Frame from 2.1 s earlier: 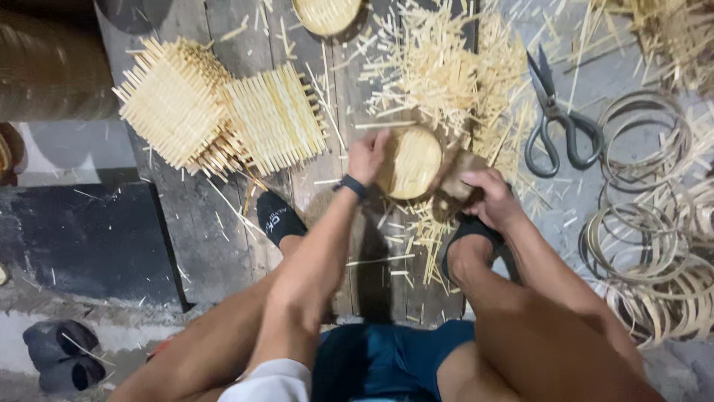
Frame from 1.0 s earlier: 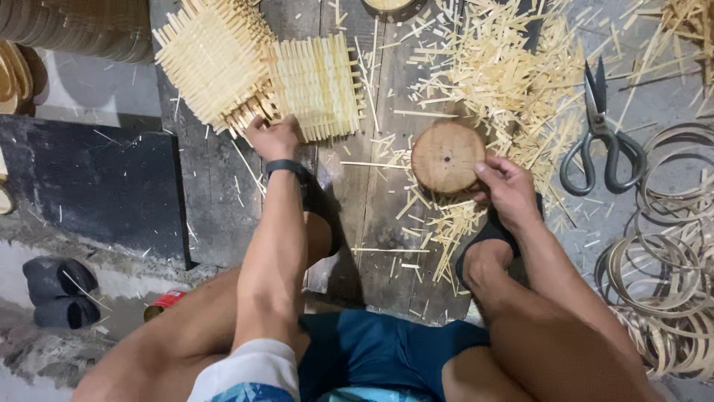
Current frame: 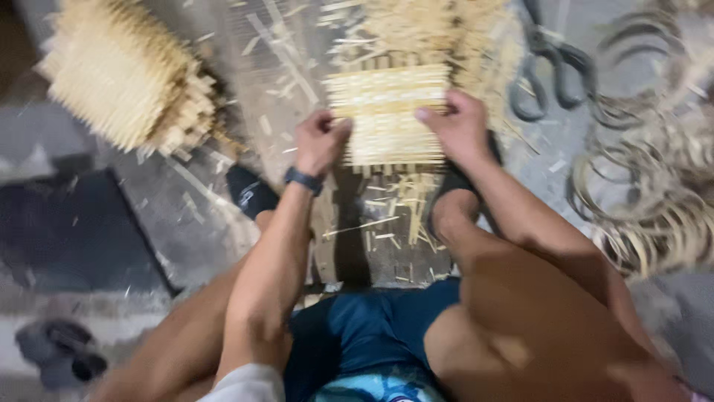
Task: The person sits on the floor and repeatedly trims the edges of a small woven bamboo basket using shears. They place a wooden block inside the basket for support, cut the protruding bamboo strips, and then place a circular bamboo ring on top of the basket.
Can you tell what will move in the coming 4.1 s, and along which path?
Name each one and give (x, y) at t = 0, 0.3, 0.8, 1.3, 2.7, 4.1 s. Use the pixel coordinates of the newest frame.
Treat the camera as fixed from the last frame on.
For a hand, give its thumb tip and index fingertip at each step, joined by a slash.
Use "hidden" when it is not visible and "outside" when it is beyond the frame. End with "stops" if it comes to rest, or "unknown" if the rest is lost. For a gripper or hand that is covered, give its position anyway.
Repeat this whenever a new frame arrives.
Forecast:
woven bamboo mat (basket body): (390, 116) (381, 122) (405, 131) stops
thin bamboo ring: hidden hidden hidden (508, 169) (389, 109) (389, 115)
left hand: (348, 123)/(342, 121) (339, 129)/(332, 124) (312, 119)/(279, 102) (450, 33)/(476, 114) (336, 92)/(338, 94) (350, 111)/(345, 104)
right hand: (420, 114)/(425, 105) (432, 113)/(442, 97) (660, 95)/(674, 103) (479, 116)/(496, 104) (432, 97)/(437, 90) (425, 102)/(432, 93)

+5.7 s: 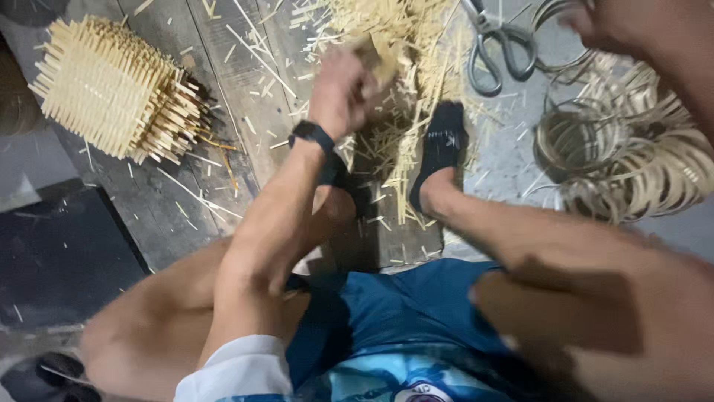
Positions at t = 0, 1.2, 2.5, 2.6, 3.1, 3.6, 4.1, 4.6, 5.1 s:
round wooden block with handle: (369, 58) (363, 83) (365, 89) (366, 89) (368, 88) (360, 87) (358, 90) (358, 85) (358, 95)
woven bamboo mat (basket body): (379, 64) (362, 73) (362, 81) (362, 81) (365, 82) (357, 84) (356, 87) (359, 81) (359, 90)
large metal shears: (491, 36) (426, 73) (420, 68) (420, 65) (410, 64) (423, 67) (423, 67) (411, 65) (485, 38)
left hand: (359, 89)/(357, 84) (383, 102)/(353, 68) (392, 107)/(368, 69) (393, 104)/(373, 66) (379, 115)/(377, 73) (371, 109)/(351, 64) (372, 114)/(370, 72) (371, 115)/(378, 82) (339, 80)/(327, 66)

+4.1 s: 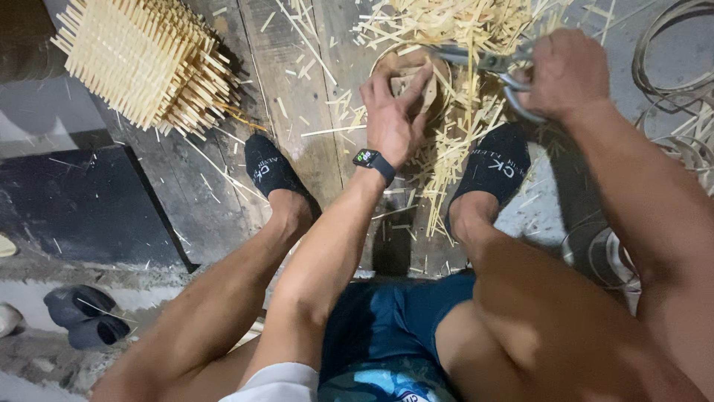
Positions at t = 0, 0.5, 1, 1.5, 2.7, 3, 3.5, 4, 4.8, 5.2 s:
round wooden block with handle: (409, 83) (411, 79) (408, 87) (428, 114) (443, 110) (478, 104) (427, 93) (413, 80) hidden hidden
woven bamboo mat (basket body): (408, 82) (413, 77) (410, 84) (436, 96) (425, 84) (375, 10) hidden hidden hidden hidden
thin bamboo ring: (409, 83) (413, 78) (410, 84) (436, 99) (425, 88) (375, 10) hidden hidden hidden hidden
large metal shears: (494, 64) (480, 60) (585, 38) (592, 29) stops
woven bamboo mat (basket body): (119, 58) (119, 58) (119, 58) (119, 58) (119, 58) (119, 58) (119, 58) (112, 24) (398, 91) (408, 95)
left hand: (422, 114)/(428, 68) (420, 118)/(436, 83) (389, 69)/(378, 48) (418, 71)/(420, 57) (408, 63)/(409, 66) outside (407, 72)/(405, 66) (124, 61)/(104, 79) (364, 97)/(352, 94) (363, 104)/(356, 98)
right hand: (513, 79)/(537, 55) (507, 77)/(537, 53) (565, 58)/(614, 36) (461, 87)/(464, 83) (446, 111)/(451, 103) (497, 102)/(479, 93) (461, 82)/(445, 89) (458, 93)/(451, 103) (457, 82)/(460, 76) (447, 96)/(458, 87)

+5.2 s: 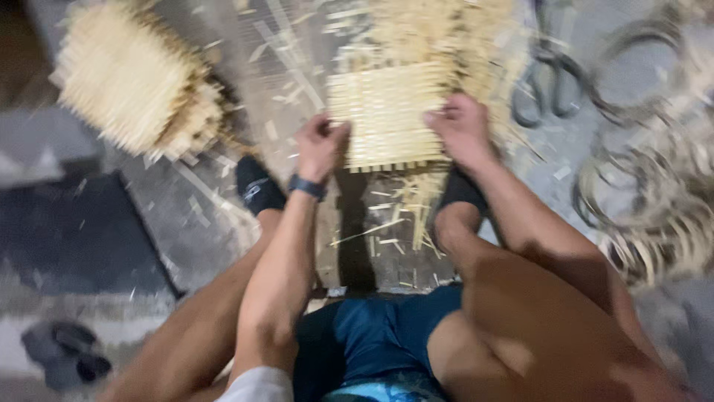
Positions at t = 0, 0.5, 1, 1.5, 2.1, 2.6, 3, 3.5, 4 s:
thin bamboo ring: hidden hidden hidden hidden hidden (527, 213) (447, 223) (389, 120) (380, 113)
left hand: (348, 126)/(341, 121) (312, 128)/(292, 115) (313, 113)/(298, 98) (319, 128)/(306, 113) (436, 126)/(427, 97) (448, 141)/(483, 152) (370, 118)/(407, 167) (314, 80)/(337, 85) (320, 82)/(333, 92)
right hand: (425, 117)/(435, 109) (636, 94)/(660, 89) (686, 119)/(684, 116) (649, 96)/(662, 102) outside (524, 155)/(511, 148) (397, 195)/(412, 182) (469, 72)/(435, 88) (427, 108)/(426, 95)

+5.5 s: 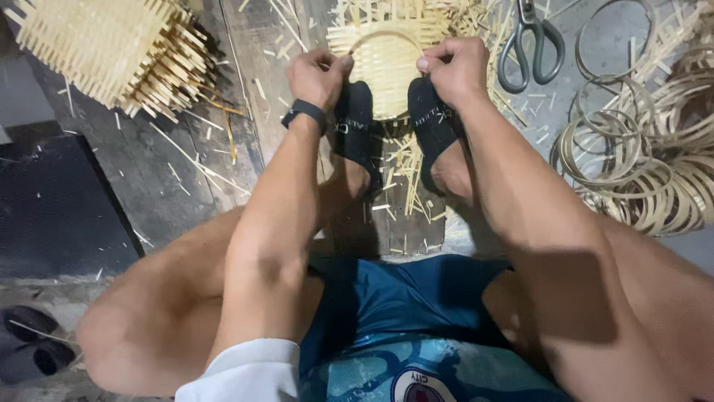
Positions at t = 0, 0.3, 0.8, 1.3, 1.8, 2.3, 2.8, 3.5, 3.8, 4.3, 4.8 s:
round wooden block with handle: hidden hidden hidden hidden hidden hidden (389, 70) (400, 68) (405, 67) (401, 60) (394, 48)
large metal shears: (529, 28) (529, 28) (529, 28) (529, 28) (529, 28) (529, 28) (525, 31) (462, 80) (464, 63) (457, 45) (461, 39)
woven bamboo mat (basket body): (388, 61) (388, 61) (397, 65) (392, 66) (388, 76) (396, 83) (403, 57) (406, 48) (413, 48) (402, 42) (375, 36)
thin bamboo ring: (386, 74) (388, 76) (391, 78) (390, 79) (385, 72) (386, 74) (389, 66) (396, 65) (403, 64) (398, 59) (389, 47)
left hand: (346, 58)/(338, 63) (352, 47)/(343, 38) (386, 25)/(380, 35) (389, 24)/(380, 37) (361, 29)/(353, 41) (375, 50)/(366, 41) (401, 103)/(382, 68) (399, 89)/(386, 49) (398, 89)/(394, 47) (417, 88)/(414, 42) (418, 75)/(411, 21)
right hand: (419, 58)/(426, 52) (414, 67)/(422, 75) (386, 116)/(384, 134) (413, 46)/(421, 65) (543, 4)/(536, 18) (637, 83)/(649, 73) (508, 71)/(532, 45) (468, 102)/(489, 79) (481, 83)/(495, 63) (478, 68)/(493, 47) (486, 57)/(498, 47)

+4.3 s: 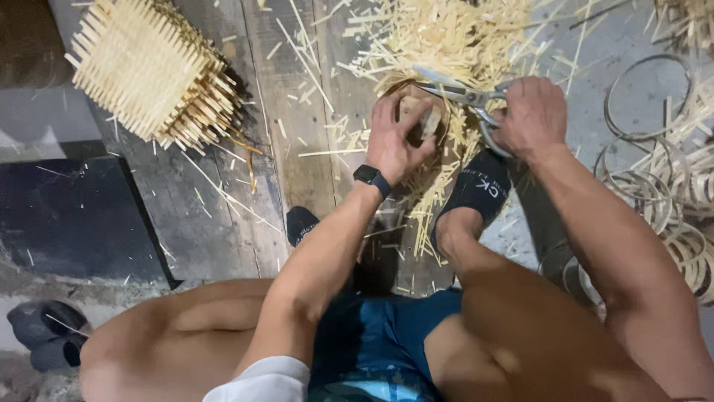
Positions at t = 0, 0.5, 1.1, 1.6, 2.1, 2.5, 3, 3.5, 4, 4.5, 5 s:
round wooden block with handle: (417, 114) (411, 100) (407, 102) (420, 115) (415, 112) (413, 113) (409, 116) (413, 121) (422, 143) (412, 136) (420, 139)
large metal shears: (476, 99) (482, 90) (489, 91) (490, 107) (479, 105) (483, 105) (491, 101) (528, 96) (563, 77) stops
woven bamboo mat (basket body): (414, 109) (405, 97) (400, 101) (413, 111) (412, 108) (413, 113) (410, 115) (412, 119) (428, 129) (413, 137) (413, 124)
thin bamboo ring: (414, 113) (407, 99) (401, 103) (414, 113) (412, 111) (413, 114) (410, 115) (412, 119) (428, 130) (413, 137) (413, 126)
left hand: (432, 140)/(430, 99) (434, 127)/(429, 78) (424, 125)/(403, 81) (424, 141)/(417, 96) (409, 142)/(431, 104) (418, 148)/(429, 109) (416, 147)/(421, 107) (399, 107)/(391, 84) (420, 105)/(422, 94) (386, 148)/(391, 147) (393, 145)/(391, 136)
right hand: (498, 120)/(515, 100) (508, 106)/(522, 98) (507, 107)/(521, 93) (501, 129)/(531, 106) (503, 124)/(521, 115) (506, 120)/(517, 112) (507, 118)/(526, 112) (523, 110)/(540, 100) (451, 133)/(454, 125) (444, 139)/(445, 141) (446, 135)/(450, 138)

